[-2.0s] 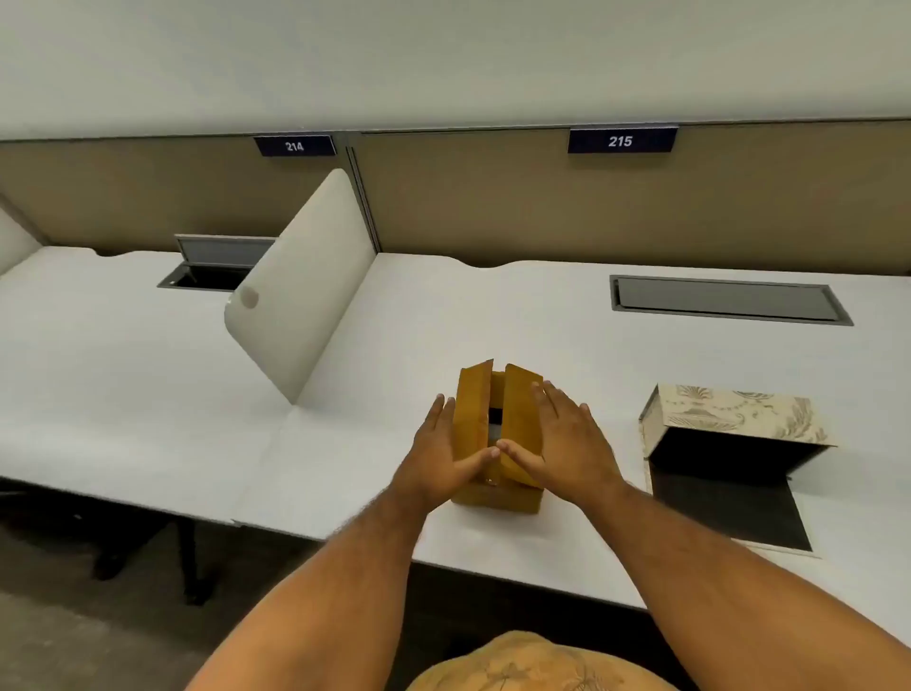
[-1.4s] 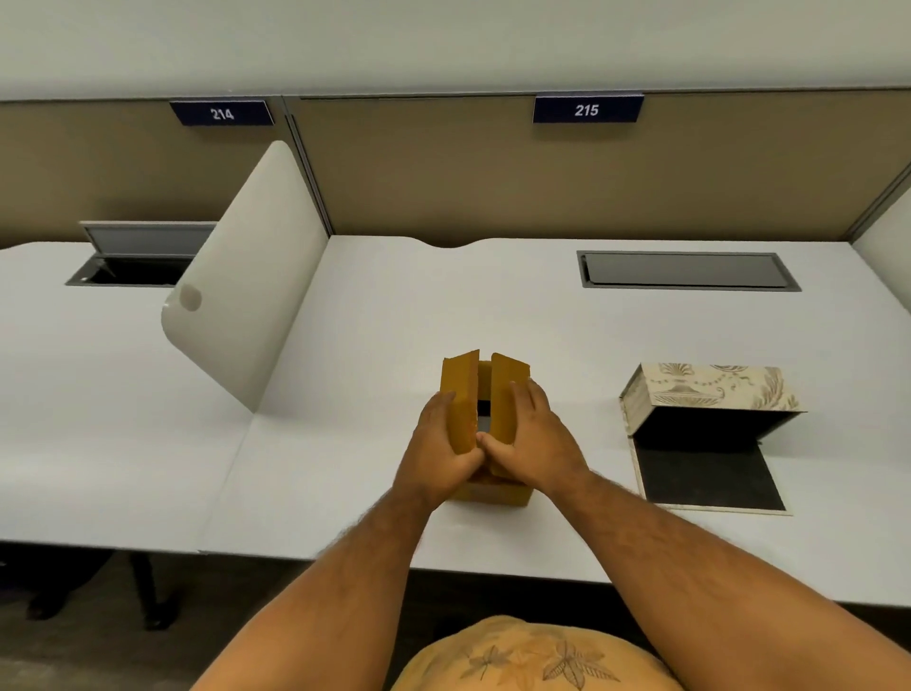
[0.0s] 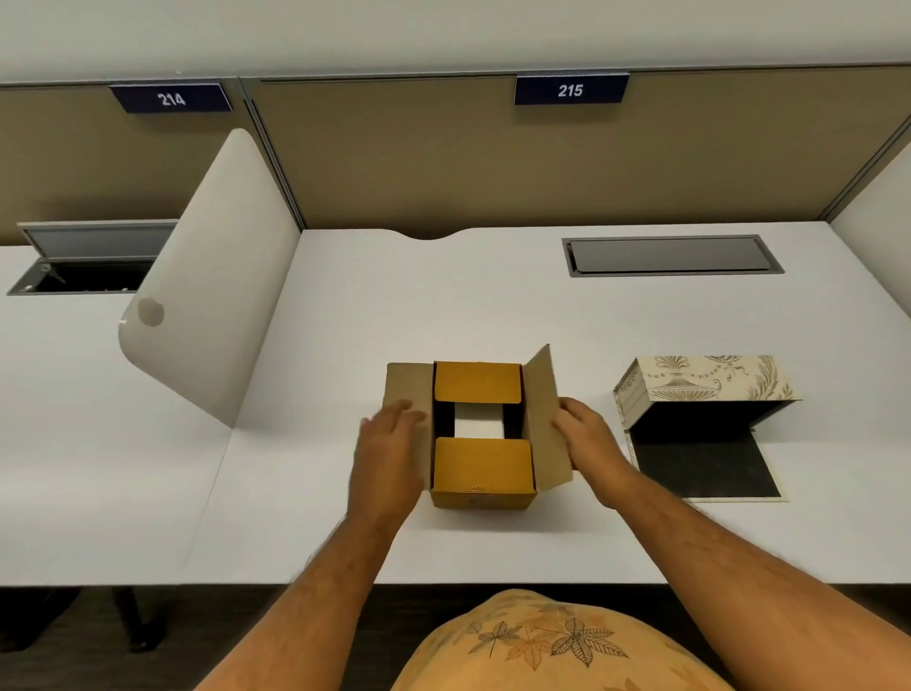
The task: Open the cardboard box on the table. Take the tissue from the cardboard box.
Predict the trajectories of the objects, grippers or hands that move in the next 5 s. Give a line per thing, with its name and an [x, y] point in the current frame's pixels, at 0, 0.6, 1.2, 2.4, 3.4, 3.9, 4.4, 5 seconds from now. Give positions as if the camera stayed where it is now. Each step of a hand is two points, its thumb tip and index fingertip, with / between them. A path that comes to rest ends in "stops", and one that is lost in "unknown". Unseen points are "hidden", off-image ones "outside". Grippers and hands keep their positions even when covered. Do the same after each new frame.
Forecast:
stack of white tissues: [478, 423] [478, 423] [478, 423] [489, 408] [476, 414] [478, 411] [481, 408] [479, 403]
left hand: [412, 459]/[418, 414] [454, 444]/[470, 437] [468, 490]/[472, 475] [490, 441]/[471, 435] [480, 437]/[468, 438] unknown
right hand: [550, 411]/[539, 401] [559, 439]/[595, 404] [512, 430]/[487, 392] [481, 433]/[493, 394] [478, 419]/[494, 427] unknown

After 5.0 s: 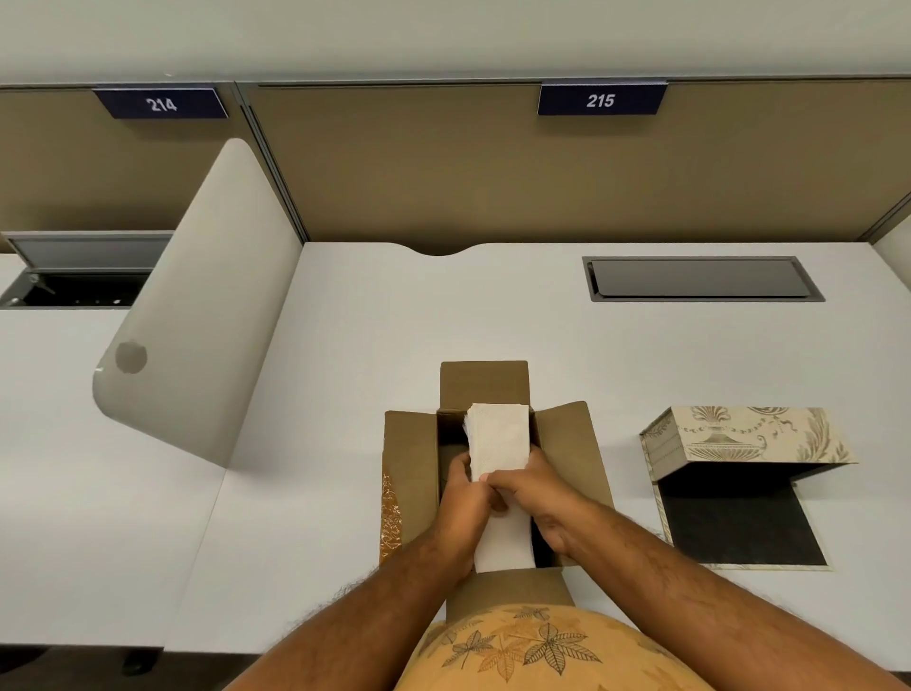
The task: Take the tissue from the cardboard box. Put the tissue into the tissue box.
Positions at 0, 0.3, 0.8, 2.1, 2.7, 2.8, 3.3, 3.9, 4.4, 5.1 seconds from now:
stack of white tissues: [501, 483] [497, 473] [532, 466] [811, 572] outside outside [846, 526] [788, 526] [760, 504] [751, 498]
left hand: [499, 513]/[485, 460] [504, 494]/[480, 434] [547, 454]/[515, 409] [865, 593]/[885, 507] outside/[869, 531] [883, 569]/[842, 545] [816, 514]/[767, 479] [731, 524]/[715, 500] [710, 508]/[677, 489] [699, 495]/[655, 481]
right hand: [483, 484]/[505, 451] [494, 439]/[512, 423] [535, 414]/[552, 383] [897, 536]/[820, 483] outside outside [909, 515]/[846, 491] [845, 523]/[815, 507] [811, 489]/[797, 481] [803, 486]/[792, 484]

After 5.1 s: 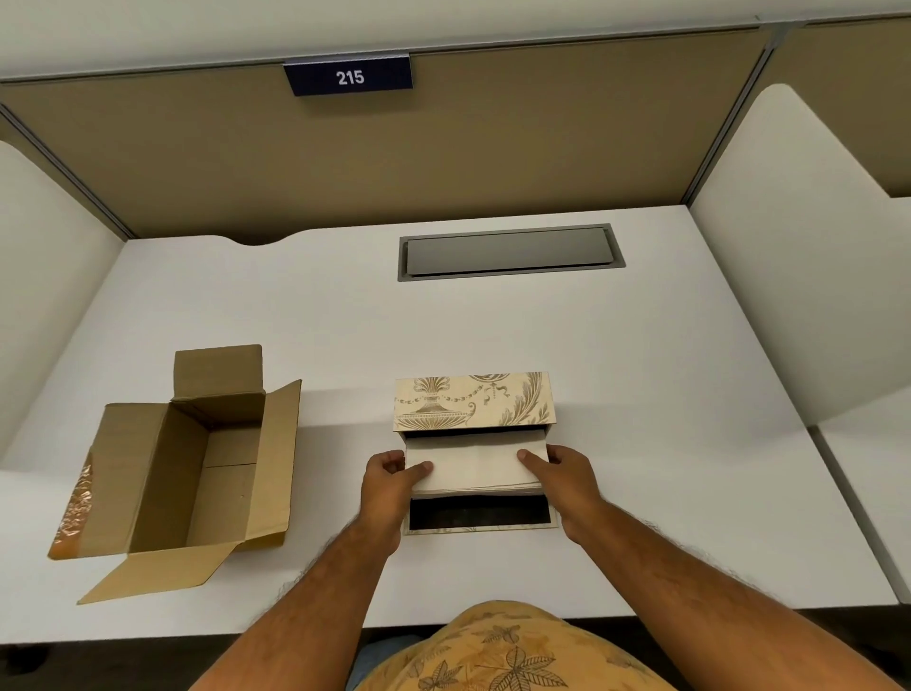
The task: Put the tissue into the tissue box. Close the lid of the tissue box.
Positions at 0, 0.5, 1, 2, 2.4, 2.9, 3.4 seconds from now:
cream patterned tissue box: [475, 440] [475, 440] [475, 440] [476, 466] [477, 473] [477, 486] [477, 487]
left hand: [428, 465]/[402, 454] [430, 457]/[401, 448] [372, 414]/[376, 409] [383, 460]/[389, 456] [384, 506]/[390, 506] [394, 533]/[397, 528] [393, 537]/[395, 526]
right hand: [521, 449]/[528, 448] [522, 445]/[532, 445] [570, 407]/[564, 414] [557, 462]/[563, 464] [558, 512]/[565, 514] [565, 536]/[569, 539] [567, 537]/[564, 536]

